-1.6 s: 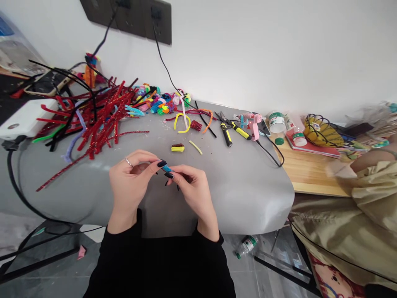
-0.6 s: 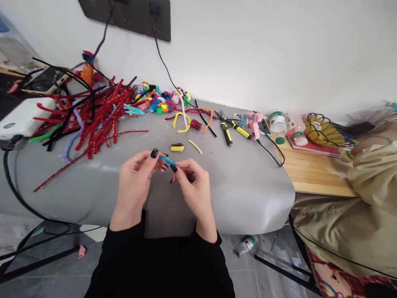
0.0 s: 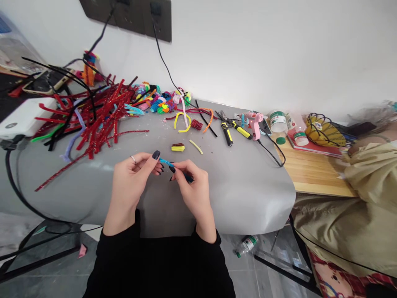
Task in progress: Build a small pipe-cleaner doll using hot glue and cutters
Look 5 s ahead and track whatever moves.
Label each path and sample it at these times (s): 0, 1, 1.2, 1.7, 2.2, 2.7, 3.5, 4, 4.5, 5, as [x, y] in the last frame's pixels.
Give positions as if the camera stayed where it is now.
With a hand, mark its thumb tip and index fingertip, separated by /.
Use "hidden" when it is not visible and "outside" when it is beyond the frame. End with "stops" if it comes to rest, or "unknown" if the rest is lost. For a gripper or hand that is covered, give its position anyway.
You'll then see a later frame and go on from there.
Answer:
blue pipe cleaner: [167, 164] [169, 162] [169, 163] [167, 166] [170, 165] [159, 172] [155, 172] [160, 160] [166, 160] [178, 163]
yellow and black cutters: [230, 127] [230, 127] [230, 127] [230, 127] [230, 127] [230, 127] [226, 126] [220, 137] [243, 146] [206, 190]
left hand: [162, 154]/[158, 160] [170, 159]/[169, 163] [171, 157]/[168, 161] [167, 158]/[162, 165] [169, 160]/[168, 164] [160, 154]/[161, 160] [161, 155]/[171, 161] [162, 160]/[172, 168] [168, 159]/[173, 174] [178, 163]/[176, 181]
right hand: [175, 168]/[170, 171] [170, 166]/[174, 170] [169, 166]/[174, 170] [167, 168]/[171, 173] [172, 167]/[175, 174] [216, 142]/[222, 129] [224, 134]/[234, 129] [219, 146]/[231, 135] [240, 163]/[245, 153] [204, 207]/[209, 193]

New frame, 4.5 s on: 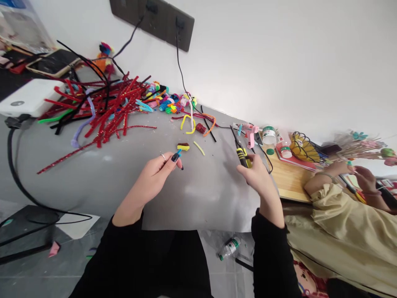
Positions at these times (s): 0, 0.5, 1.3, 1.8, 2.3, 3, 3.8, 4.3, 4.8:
blue pipe cleaner: [176, 156] [186, 160] [187, 165] [184, 161] [181, 159] [190, 174] [183, 160] [178, 162] [179, 161]
yellow and black cutters: [241, 152] [211, 186] [208, 190] [219, 170] [224, 140] [228, 145] stops
left hand: [179, 156]/[179, 170] [188, 160]/[183, 176] [187, 167]/[182, 182] [184, 161]/[184, 174] [179, 159]/[180, 171] [189, 171]/[187, 183] [184, 160]/[176, 157] [182, 158]/[176, 158] [179, 155]/[175, 156]
right hand: [236, 167]/[241, 159] [206, 202]/[210, 190] [204, 206]/[208, 196] [214, 181]/[220, 175] [214, 143]/[218, 137] [194, 161]/[197, 180] [190, 164]/[186, 166] [181, 168]/[175, 167] [182, 165]/[175, 165]

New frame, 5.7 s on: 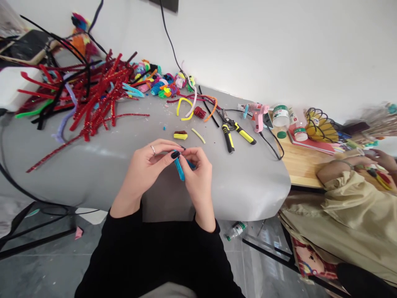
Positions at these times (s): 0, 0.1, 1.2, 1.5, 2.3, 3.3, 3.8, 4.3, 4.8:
blue pipe cleaner: [180, 166] [180, 166] [181, 155] [181, 156] [174, 155] [170, 155] [172, 154] [168, 157] [165, 153]
left hand: [180, 152]/[182, 151] [181, 152]/[181, 152] [178, 148]/[172, 146] [178, 150]/[172, 148] [171, 144]/[174, 151] [170, 143]/[167, 152] [168, 146]/[170, 148] [162, 142]/[162, 150] [158, 136]/[156, 143]
right hand: [177, 154]/[181, 155] [176, 155]/[181, 155] [180, 159]/[176, 149] [181, 158]/[174, 153] [182, 159]/[168, 158] [178, 160]/[166, 161] [177, 161]/[168, 163] [169, 165]/[163, 164] [173, 166]/[168, 162]

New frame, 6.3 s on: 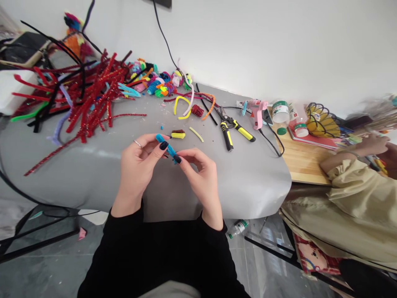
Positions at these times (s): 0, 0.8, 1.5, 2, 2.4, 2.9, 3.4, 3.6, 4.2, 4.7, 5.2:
blue pipe cleaner: [169, 149] [174, 150] [179, 158] [182, 162] [184, 155] [184, 156] [188, 154] [185, 154] [178, 150] [179, 151] [179, 155]
left hand: [170, 141]/[167, 138] [173, 145]/[175, 138] [182, 155]/[186, 152] [184, 166]/[183, 171] [184, 157]/[188, 155] [187, 156]/[186, 151] [188, 162]/[187, 150] [182, 154]/[182, 149] [174, 145]/[172, 149] [173, 145]/[173, 146] [178, 156]/[176, 159]
right hand: [177, 158]/[174, 158] [188, 151]/[185, 149] [187, 157]/[178, 155] [190, 154]/[184, 153] [194, 150]/[191, 151] [190, 150]/[190, 152] [195, 146]/[197, 152] [191, 148]/[193, 153] [189, 151]/[189, 151] stops

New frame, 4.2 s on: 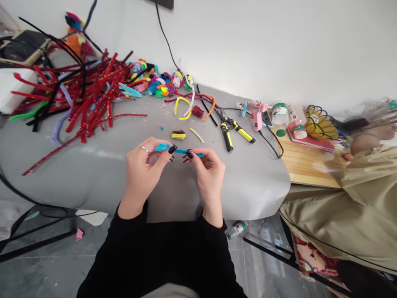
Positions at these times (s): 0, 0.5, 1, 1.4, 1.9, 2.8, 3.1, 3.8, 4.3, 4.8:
blue pipe cleaner: [178, 151] [179, 152] [180, 156] [177, 154] [175, 153] [172, 153] [170, 151] [173, 148] [173, 150] [170, 151]
pink hot glue gun: [257, 110] [257, 110] [257, 110] [257, 110] [257, 110] [258, 110] [258, 110] [222, 133] [207, 138] [200, 140]
left hand: [174, 145]/[173, 149] [173, 146]/[174, 146] [179, 157]/[177, 160] [178, 155]/[175, 153] [168, 148]/[172, 148] [163, 148]/[164, 151] [163, 148]/[163, 151] [167, 145]/[167, 150] stops
right hand: [189, 151]/[189, 152] [189, 151]/[189, 153] [188, 152]/[188, 153] [187, 152]/[188, 154] [188, 150]/[189, 153] [254, 124]/[259, 115] [251, 117]/[257, 113] [212, 144]/[226, 139] [207, 149]/[217, 149] [205, 150]/[211, 151]

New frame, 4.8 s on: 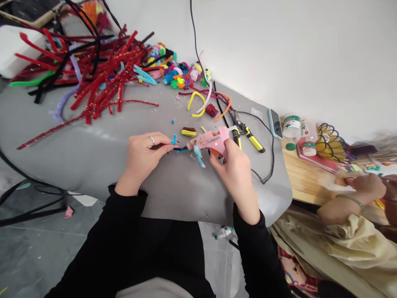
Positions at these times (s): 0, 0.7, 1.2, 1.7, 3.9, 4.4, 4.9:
pink hot glue gun: [212, 142] [209, 142] [212, 142] [216, 141] [285, 151] [298, 161] [304, 165]
right hand: [214, 153]/[220, 155] [214, 153]/[217, 154] [218, 153]/[219, 154] [222, 153]/[225, 156] [273, 160]/[280, 155] [295, 166]/[294, 167] [259, 163]/[264, 157]

